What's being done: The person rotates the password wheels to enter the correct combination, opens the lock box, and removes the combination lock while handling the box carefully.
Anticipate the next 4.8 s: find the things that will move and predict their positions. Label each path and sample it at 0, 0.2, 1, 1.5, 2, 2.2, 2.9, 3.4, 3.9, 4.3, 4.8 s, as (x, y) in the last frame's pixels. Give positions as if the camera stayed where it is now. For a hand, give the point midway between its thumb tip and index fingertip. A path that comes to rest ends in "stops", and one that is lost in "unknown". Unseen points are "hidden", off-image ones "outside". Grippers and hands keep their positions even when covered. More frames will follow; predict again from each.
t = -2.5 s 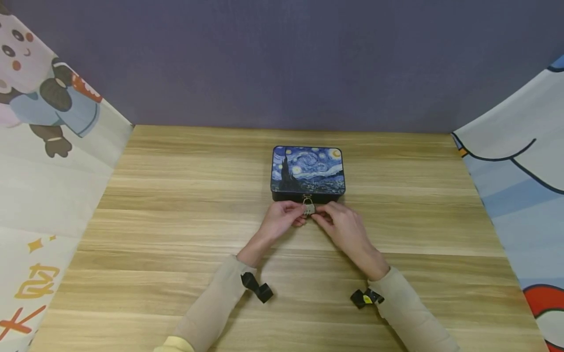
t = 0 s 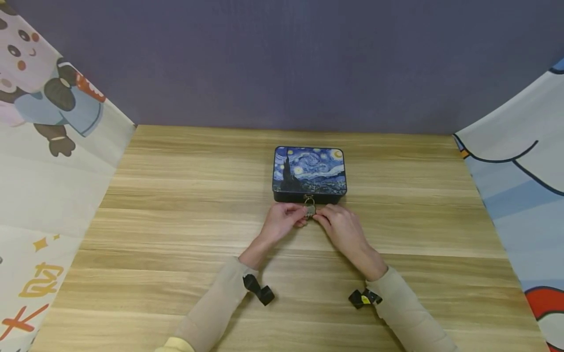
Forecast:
right hand: (317, 217) (317, 218) (318, 217) (319, 214) (319, 209) (319, 208) (318, 204) stops

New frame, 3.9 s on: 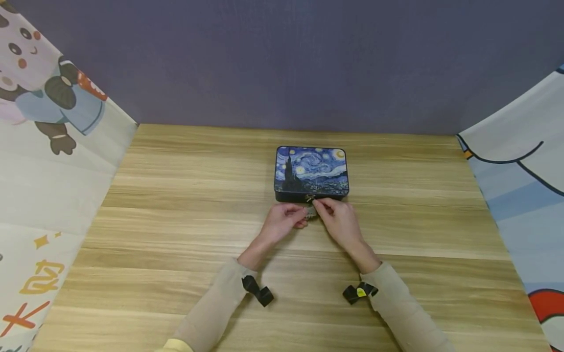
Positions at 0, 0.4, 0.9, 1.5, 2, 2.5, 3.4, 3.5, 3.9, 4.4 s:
small brass combination padlock: (311, 210) (311, 210) (310, 210) (310, 209) (310, 209) (312, 210) (316, 213) (317, 214) (320, 213) (323, 213)
left hand: (310, 212) (310, 212) (309, 210) (307, 208) (307, 208) (309, 210) (314, 215) (315, 215) (318, 216) (322, 215)
right hand: (317, 203) (317, 203) (317, 203) (318, 205) (320, 206) (321, 207) (324, 209) (324, 211) (328, 213) (332, 212)

